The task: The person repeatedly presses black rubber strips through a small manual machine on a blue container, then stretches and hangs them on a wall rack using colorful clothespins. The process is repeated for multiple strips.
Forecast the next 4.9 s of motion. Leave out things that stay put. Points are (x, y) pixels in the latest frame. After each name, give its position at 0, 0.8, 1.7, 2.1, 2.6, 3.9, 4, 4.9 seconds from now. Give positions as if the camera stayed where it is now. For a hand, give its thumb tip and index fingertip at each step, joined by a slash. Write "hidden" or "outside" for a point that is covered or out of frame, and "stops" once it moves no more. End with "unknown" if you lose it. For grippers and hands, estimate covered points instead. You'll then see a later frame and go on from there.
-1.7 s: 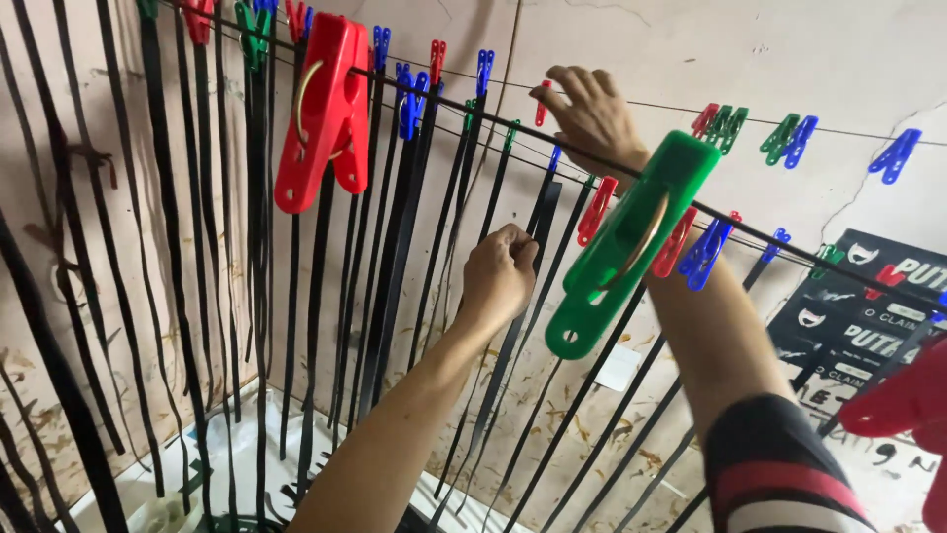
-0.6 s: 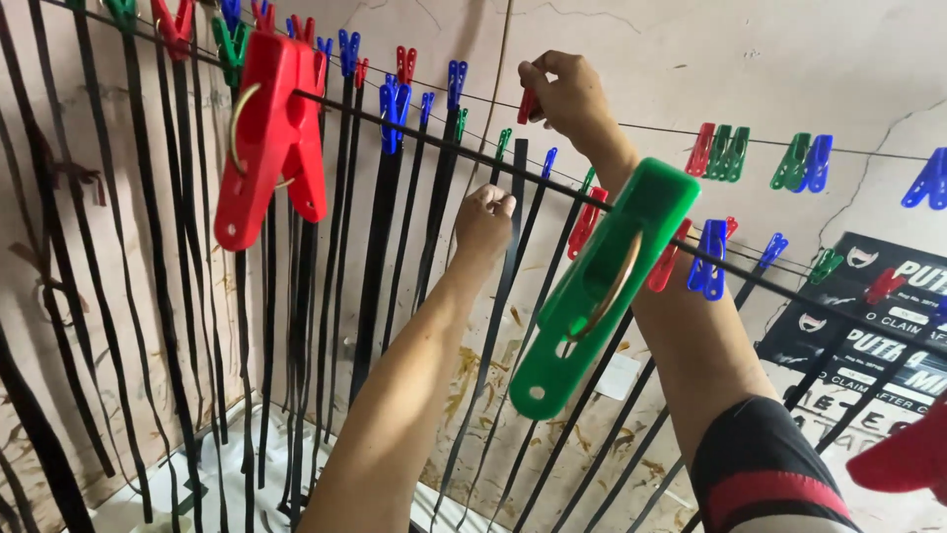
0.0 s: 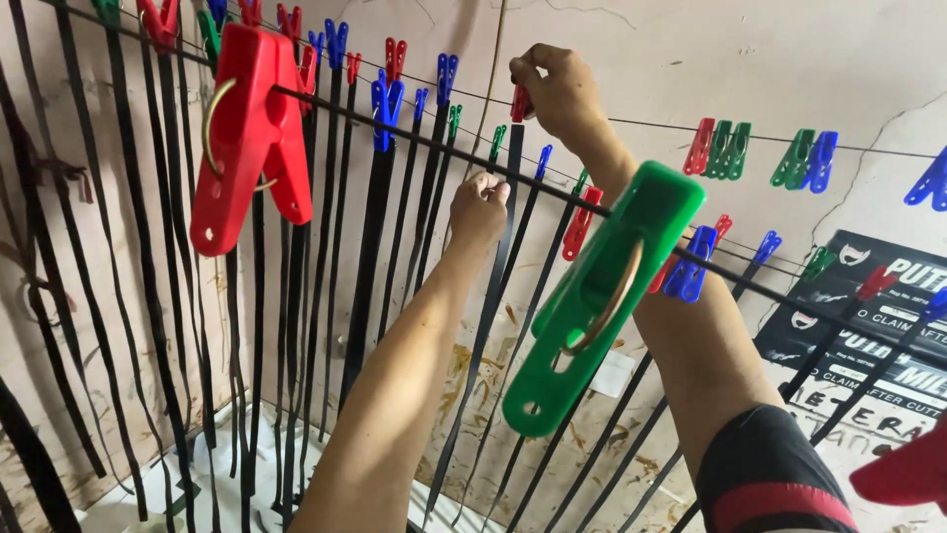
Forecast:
blue clothespin: (818, 161) (818, 161) (818, 161) (818, 161) (818, 161) (892, 178) (913, 177) outside
left hand: (504, 185)/(504, 188) (509, 176)/(488, 167) (490, 261)/(480, 230) (490, 275)/(486, 241) (490, 280)/(487, 246) (607, 397)/(602, 361) (608, 399)/(607, 363) (642, 442)/(639, 393)
right hand: (516, 62)/(518, 83) (516, 73)/(519, 83) (516, 75)/(515, 80) (524, 77)/(533, 68) (636, 88)/(635, 70) (861, 143)/(854, 143) (886, 148)/(879, 142) (757, 130)/(763, 93)

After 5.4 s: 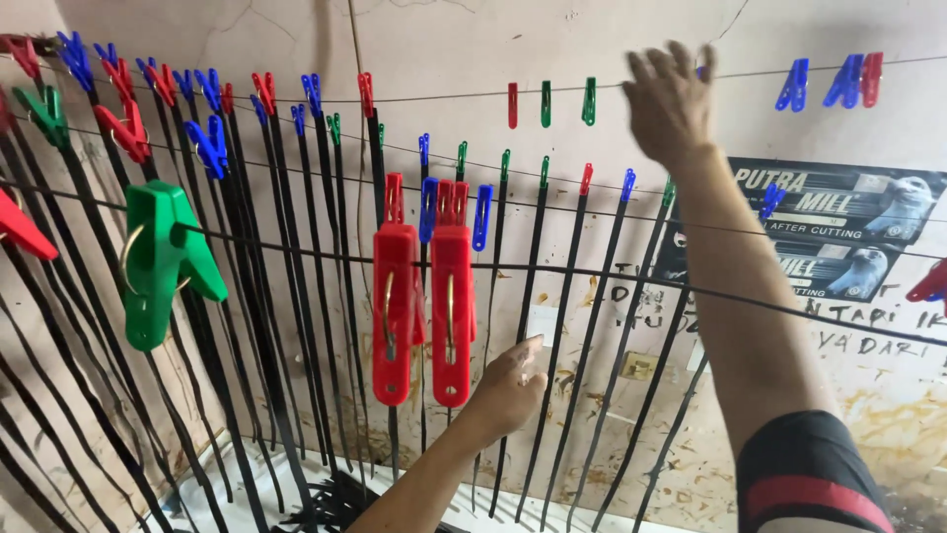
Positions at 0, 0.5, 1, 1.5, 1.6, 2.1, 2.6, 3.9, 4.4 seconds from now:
green clothespin: (546, 104) (576, 109) (576, 106) (576, 106) (576, 106) (576, 106) (576, 106) (576, 106) hidden
green clothespin: (589, 101) (621, 101) (657, 101) (662, 102) (662, 102) (662, 102) (662, 102) (662, 102) hidden
blue clothespin: (703, 73) (703, 73) (730, 83) (748, 90) (751, 91) (752, 99) (752, 99) (752, 99) hidden
blue clothespin: (845, 81) (845, 81) (845, 81) (845, 81) (845, 81) (866, 89) (902, 91) (902, 91) hidden
red clothespin: (872, 78) (872, 78) (872, 78) (872, 78) (872, 78) (924, 70) outside hidden hidden
left hand: (543, 378)/(539, 339) (540, 391)/(534, 353) (558, 408)/(553, 366) (559, 418)/(562, 377) (562, 425)/(559, 380) (573, 423)/(578, 383) (583, 424)/(583, 380) (626, 531)/(614, 466) outside
right hand: (623, 86)/(630, 54) (571, 111)/(579, 83) (645, 99)/(660, 43) (740, 132)/(748, 53) (761, 130)/(759, 44) (881, 122)/(899, 38) (927, 144)/(946, 63) (700, 270)/(712, 240) outside

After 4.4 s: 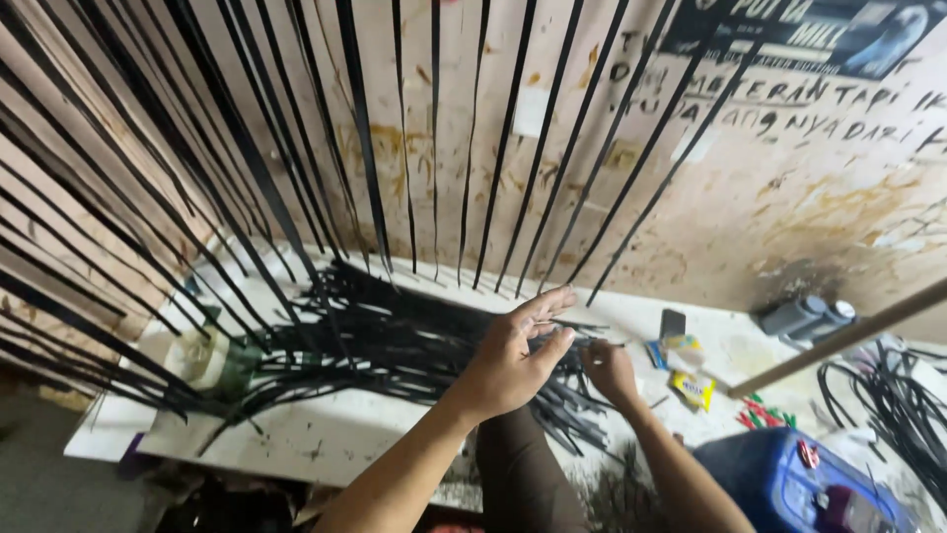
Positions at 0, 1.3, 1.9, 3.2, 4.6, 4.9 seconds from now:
black rubber strip: hidden hidden hidden (631, 446) (651, 428) (652, 434)
left hand: (575, 331)/(573, 286) (552, 459)/(558, 461) (617, 526)/(617, 530) (619, 441)/(623, 439) (656, 430)/(648, 439) (662, 446)/(653, 456)
right hand: (582, 350)/(587, 355) (535, 487)/(537, 481) (550, 489)/(550, 488) (631, 451)/(636, 449) (657, 454)/(662, 470) (662, 459)/(668, 473)

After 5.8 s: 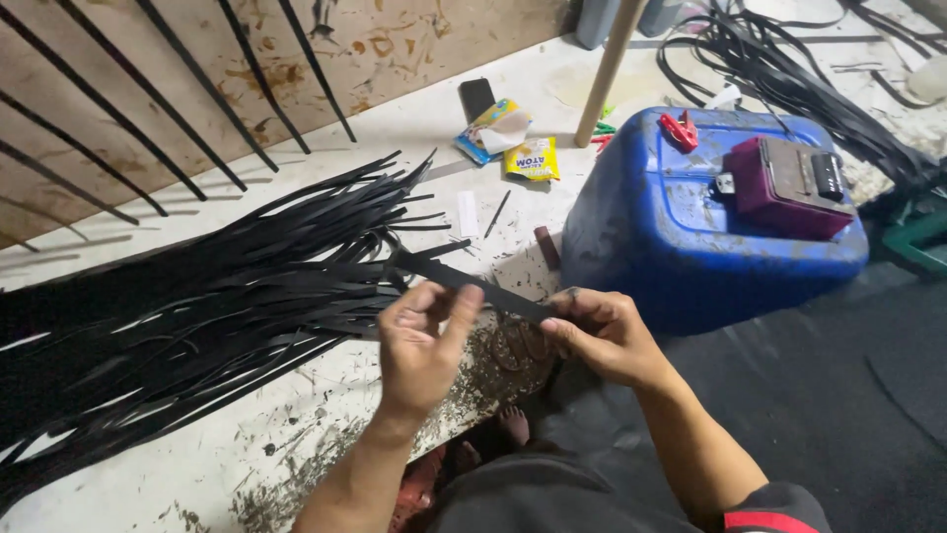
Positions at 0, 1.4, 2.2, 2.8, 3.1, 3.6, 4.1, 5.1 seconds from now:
black rubber strip: (466, 284) outside outside outside outside (687, 79) (631, 145) (682, 122)
left hand: (480, 293)/(480, 316) outside outside outside outside (754, 83)/(725, 77) (640, 162)/(627, 167) (776, 169)/(783, 163)
right hand: (543, 325)/(545, 331) (870, 155)/(904, 152) (829, 161)/(837, 154) (834, 162)/(838, 155) (845, 163)/(847, 156) (822, 166)/(821, 161) (804, 173)/(822, 173) (817, 175)/(833, 178)

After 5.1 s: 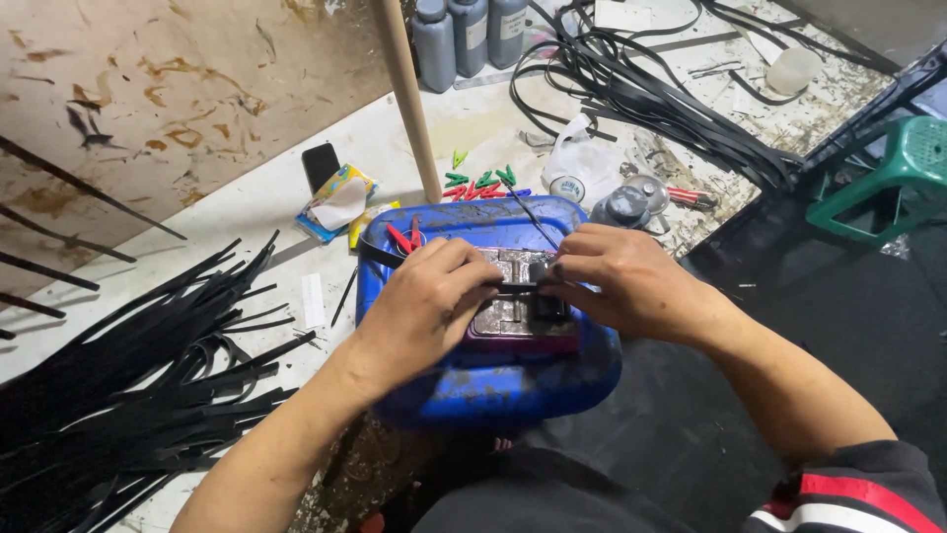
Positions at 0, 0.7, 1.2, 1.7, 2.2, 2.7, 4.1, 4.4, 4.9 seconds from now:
black rubber strip: (373, 255) (376, 261) (373, 263) (371, 262) (367, 262) (370, 274) (383, 294) (386, 301) (399, 304)
left hand: (494, 289)/(500, 282) (525, 288)/(532, 290) (522, 289)/(525, 298) (526, 293)/(526, 300) (517, 294)/(517, 301) (518, 292)/(520, 298) (529, 289)/(531, 294) stops
right hand: (546, 286)/(563, 287) (557, 285)/(571, 291) (565, 284)/(573, 289) (572, 291)/(579, 300) (595, 290)/(601, 296) (594, 292)/(605, 296) (557, 290)/(564, 294) (586, 295)/(597, 296) (556, 286)/(565, 291)

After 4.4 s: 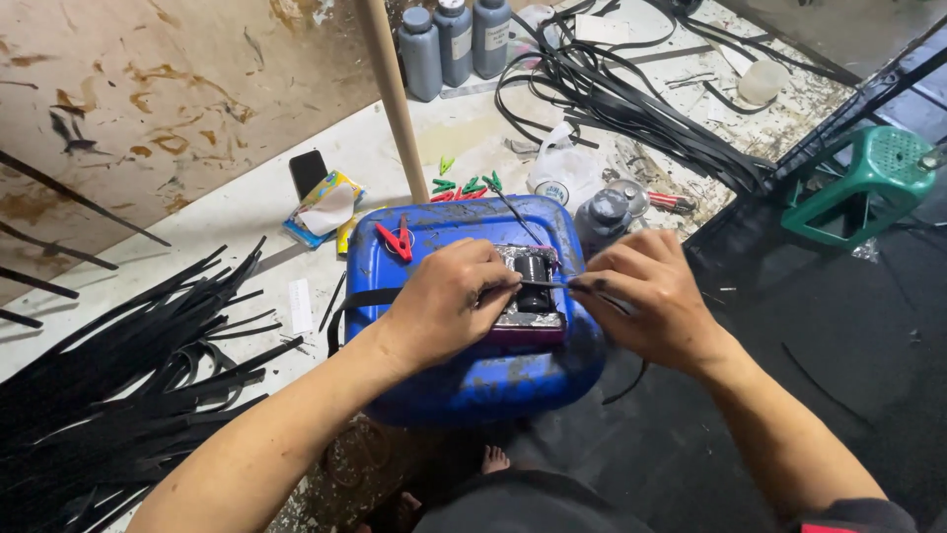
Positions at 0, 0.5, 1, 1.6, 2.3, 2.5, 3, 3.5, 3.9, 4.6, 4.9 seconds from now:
black rubber strip: (376, 298) (389, 300) (492, 286) (534, 283) (555, 284) (533, 281) (538, 284) (534, 278) (526, 272) (538, 269) (540, 273)
left hand: (512, 284)/(514, 289) (516, 282)/(518, 288) (514, 286)/(518, 291) (514, 285)/(515, 286) (512, 287)/(514, 289) (513, 284)/(515, 288) (515, 285)/(517, 285) (517, 284)/(519, 283) (508, 274)/(514, 268) (522, 272)/(526, 270) (525, 280)/(525, 278)
right hand: (571, 289)/(581, 290) (542, 281)/(550, 285) (565, 286)/(573, 289) (566, 287)/(576, 285) (592, 293)/(606, 292) (538, 283)/(550, 285) (553, 287)/(565, 285) (539, 281)/(552, 281) (536, 271)/(557, 270) (546, 274)/(563, 272) (548, 277)/(566, 277)

